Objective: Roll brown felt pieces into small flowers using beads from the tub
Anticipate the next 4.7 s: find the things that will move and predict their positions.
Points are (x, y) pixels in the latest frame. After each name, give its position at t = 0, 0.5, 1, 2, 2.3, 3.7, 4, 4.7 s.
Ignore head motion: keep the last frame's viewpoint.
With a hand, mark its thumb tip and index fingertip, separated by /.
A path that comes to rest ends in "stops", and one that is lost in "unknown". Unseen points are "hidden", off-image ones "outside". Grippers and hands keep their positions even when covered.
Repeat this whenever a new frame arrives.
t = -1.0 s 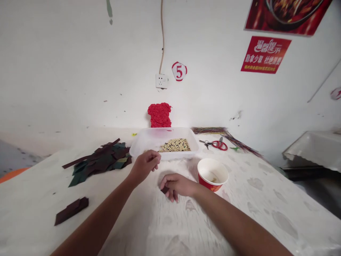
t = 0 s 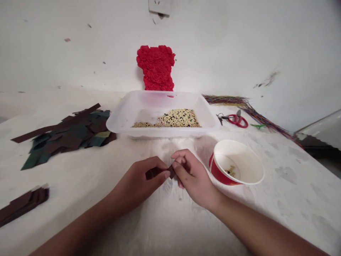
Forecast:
left hand: (167, 172)/(165, 177) (163, 167)/(164, 169) (161, 163)/(159, 164) (163, 168)/(162, 171) (164, 167)/(161, 165) (164, 168)/(164, 167) (163, 170)/(162, 168) (163, 172)/(161, 171)
right hand: (174, 163)/(171, 160) (172, 167)/(169, 171) (172, 167)/(172, 171) (171, 168)/(169, 170) (170, 170)/(168, 172) (169, 170)/(168, 172) (169, 172)/(166, 173) (241, 106)/(241, 109)

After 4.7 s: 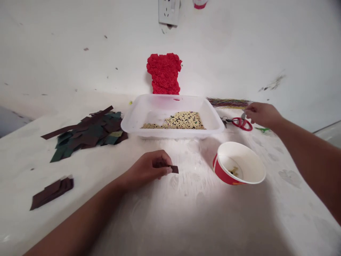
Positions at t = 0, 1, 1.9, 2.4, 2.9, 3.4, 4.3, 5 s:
small brown felt piece: (173, 169) (174, 169) (174, 169) (173, 170) (172, 172) (172, 169) (175, 162) (174, 165)
left hand: (171, 168)/(169, 168) (172, 170)/(170, 170) (170, 170)/(171, 169) (171, 170)/(172, 170) (171, 171)/(171, 171) (171, 169)/(170, 168) (172, 163)/(170, 164) (171, 161)/(169, 161)
right hand: (245, 110)/(246, 112) (223, 121)/(221, 122) (222, 124)/(221, 126) (240, 149)/(242, 151) (253, 135)/(252, 139) (196, 178)/(193, 180) (177, 163)/(176, 165) (178, 166)/(176, 169)

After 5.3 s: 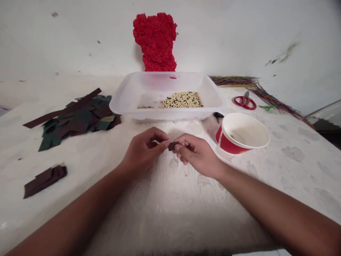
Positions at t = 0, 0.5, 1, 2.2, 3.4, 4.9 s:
small brown felt piece: (173, 146) (173, 146) (173, 146) (170, 150) (171, 150) (170, 155)
left hand: (167, 142)/(166, 141) (168, 144)/(169, 145) (169, 145)/(166, 145) (170, 147)/(168, 149) (171, 148)/(166, 153) (171, 152)/(164, 160)
right hand: (176, 146)/(175, 150) (177, 145)/(174, 148) (177, 146)/(175, 149) (176, 151)/(174, 155) (176, 153)/(169, 149) (174, 154)/(171, 157)

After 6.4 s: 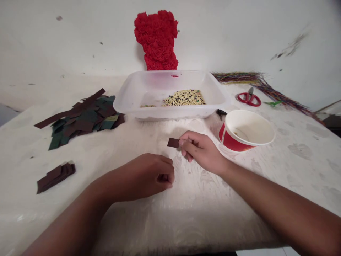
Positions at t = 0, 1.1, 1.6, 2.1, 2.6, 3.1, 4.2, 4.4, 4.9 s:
small brown felt piece: (174, 143) (173, 151) (173, 151) (173, 151) (173, 153) (173, 152) (169, 151) (168, 154) (165, 150)
short thin wire: (182, 140) (179, 146) (179, 146) (180, 146) (179, 146) (179, 149) hidden hidden (173, 150)
left hand: (166, 181)/(164, 190) (167, 147)/(169, 148) (169, 149)/(174, 151) (176, 152)/(173, 149) (174, 150)/(173, 149) (175, 154)/(171, 152) (176, 154)/(170, 157) (175, 151)/(170, 156) (175, 155)/(165, 153)
right hand: (181, 142)/(182, 149) (179, 149)/(179, 156) (179, 149)/(180, 156) (179, 150)/(180, 156) (179, 149)/(179, 155) (180, 153)/(177, 158) (181, 153)/(176, 159) (181, 153)/(178, 160) (181, 151)/(176, 157)

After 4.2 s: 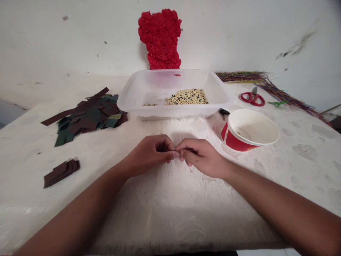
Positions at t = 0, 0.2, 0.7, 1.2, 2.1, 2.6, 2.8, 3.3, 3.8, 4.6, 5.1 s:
small brown felt piece: (172, 149) (171, 153) (167, 149) (165, 148) (164, 144) (165, 148) (166, 146) (169, 143) (163, 145) stops
left hand: (178, 153)/(172, 156) (178, 149)/(172, 154) (177, 153)/(168, 151) (176, 153)/(168, 150) (175, 146)/(167, 150) (174, 142)/(174, 152) (170, 137)/(173, 148) (175, 146)/(175, 150) (168, 135)/(163, 151) (174, 146)/(167, 152) (175, 151)/(167, 152)

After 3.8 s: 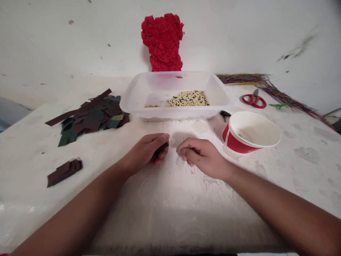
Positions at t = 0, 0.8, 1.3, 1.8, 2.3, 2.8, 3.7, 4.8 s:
small brown felt piece: (164, 146) (165, 145) (167, 146) (169, 148) (168, 153) (167, 148) (167, 147) (174, 150)
left hand: (170, 136)/(164, 152) (175, 147)/(168, 153) (176, 152)/(168, 153) (176, 153)/(176, 153) (175, 147)/(168, 157) (177, 154)/(168, 154) (176, 153)/(169, 154) (174, 151)/(178, 152)

